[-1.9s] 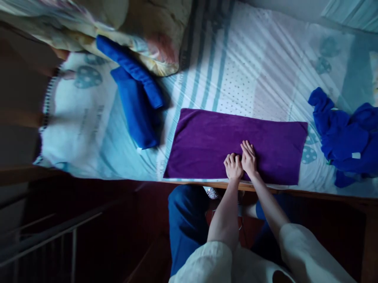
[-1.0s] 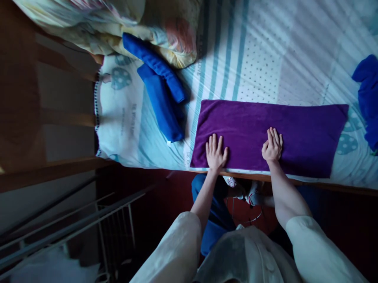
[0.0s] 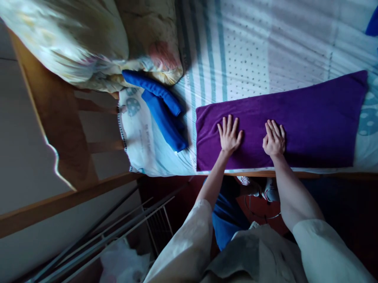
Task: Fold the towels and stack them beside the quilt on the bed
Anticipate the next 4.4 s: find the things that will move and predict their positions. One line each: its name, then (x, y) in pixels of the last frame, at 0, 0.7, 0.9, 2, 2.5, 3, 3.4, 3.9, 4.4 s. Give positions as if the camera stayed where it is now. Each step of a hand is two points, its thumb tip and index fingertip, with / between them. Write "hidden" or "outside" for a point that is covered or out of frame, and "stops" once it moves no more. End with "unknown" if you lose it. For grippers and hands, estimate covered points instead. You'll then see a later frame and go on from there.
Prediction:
left hand: (241, 131)/(237, 118) (214, 115)/(207, 105) (215, 116)/(206, 107) (239, 144)/(236, 130) stops
right hand: (266, 136)/(264, 122) (266, 136)/(263, 122) (266, 136)/(263, 122) (267, 127)/(271, 112) (331, 93)/(349, 77) (296, 124)/(303, 109) (335, 132)/(344, 118) (327, 140)/(336, 127) (268, 169)/(269, 167)

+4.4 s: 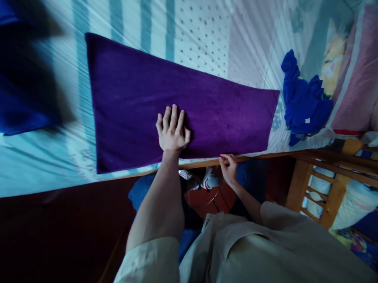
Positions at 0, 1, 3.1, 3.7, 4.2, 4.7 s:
purple towel: (195, 115) (195, 115) (210, 153) (268, 198) outside (347, 235)
left hand: (191, 128)/(185, 110) (190, 128)/(185, 110) (228, 118)/(230, 121) unknown
right hand: (220, 156)/(219, 155) (213, 148)/(221, 158) (228, 192)/(232, 190) outside unknown

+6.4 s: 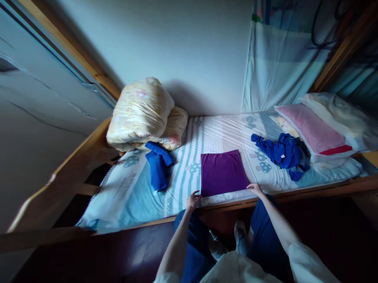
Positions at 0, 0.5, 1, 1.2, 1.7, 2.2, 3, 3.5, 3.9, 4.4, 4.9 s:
left hand: (203, 195)/(203, 192) (200, 198)/(201, 198) (200, 201)/(201, 201) (200, 191)/(200, 188) (217, 184)/(216, 177) (217, 184)/(216, 177) (216, 185)/(216, 176) (214, 185)/(213, 178) (206, 186)/(201, 179) (216, 168)/(215, 162) (216, 178)/(215, 171)
right hand: (249, 188)/(246, 188) (248, 190)/(246, 190) (251, 192)/(247, 191) (248, 186)/(247, 181) (218, 183)/(217, 176) (218, 185)/(218, 175) (225, 177)/(226, 169) stops

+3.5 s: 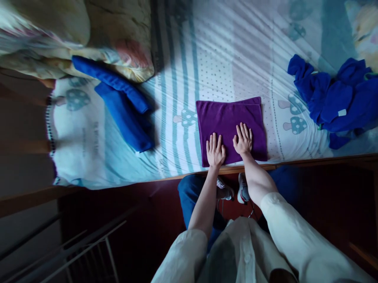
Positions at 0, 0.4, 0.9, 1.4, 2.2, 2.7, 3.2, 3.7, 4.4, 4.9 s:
left hand: (222, 145)/(219, 134) (211, 147)/(202, 137) (225, 121)/(222, 110) (224, 137)/(222, 125) (224, 144)/(223, 132) (223, 144)/(223, 133) (224, 144)/(223, 132) (223, 144)/(222, 132) (207, 161)/(205, 156) unknown
right hand: (236, 136)/(236, 124) (236, 136)/(236, 124) (236, 136)/(236, 124) (236, 136)/(236, 125) (242, 121)/(245, 108) (241, 121)/(246, 106) (248, 141)/(250, 129) (248, 141)/(250, 128) (266, 151)/(266, 143) (267, 158)/(265, 153)

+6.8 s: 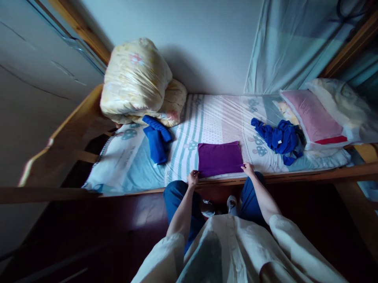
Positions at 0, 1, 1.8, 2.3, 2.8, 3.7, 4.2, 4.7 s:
left hand: (198, 172)/(198, 172) (199, 170)/(198, 172) (199, 170)/(197, 171) (204, 172)/(203, 167) (203, 176)/(208, 169) (200, 176)/(202, 173) unknown

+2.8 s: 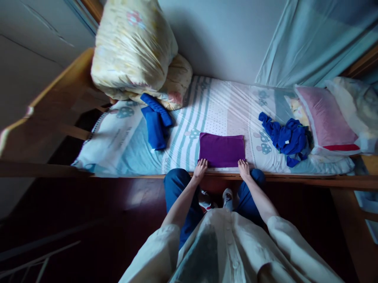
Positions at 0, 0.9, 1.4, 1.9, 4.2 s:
purple towel: (222, 150) (222, 156) (221, 159) stops
left hand: (203, 167)/(209, 161) (200, 167)/(202, 164) unknown

